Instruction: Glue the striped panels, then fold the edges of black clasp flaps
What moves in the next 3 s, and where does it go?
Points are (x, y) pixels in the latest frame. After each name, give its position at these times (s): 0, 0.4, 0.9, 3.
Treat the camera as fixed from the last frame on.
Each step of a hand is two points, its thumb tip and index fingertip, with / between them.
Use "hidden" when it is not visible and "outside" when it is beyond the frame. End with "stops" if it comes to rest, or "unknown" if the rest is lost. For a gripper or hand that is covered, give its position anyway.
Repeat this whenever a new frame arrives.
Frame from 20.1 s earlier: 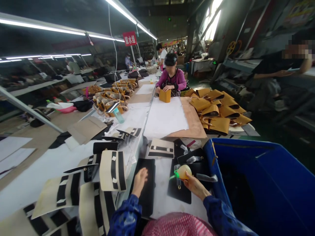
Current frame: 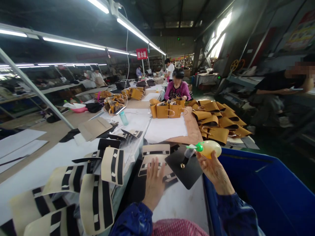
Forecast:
glue squeeze bottle with green nozzle: (210, 149) (195, 151) (189, 152) hidden
striped beige panel with black clasp face: (185, 165) (168, 166) (167, 187) (152, 181)
left hand: (163, 178)/(165, 163) (170, 181)/(180, 168) (154, 184)/(169, 177) (141, 181)/(145, 171)
right hand: (210, 150)/(205, 145) (198, 154)/(189, 149) (195, 153)/(183, 149) unknown

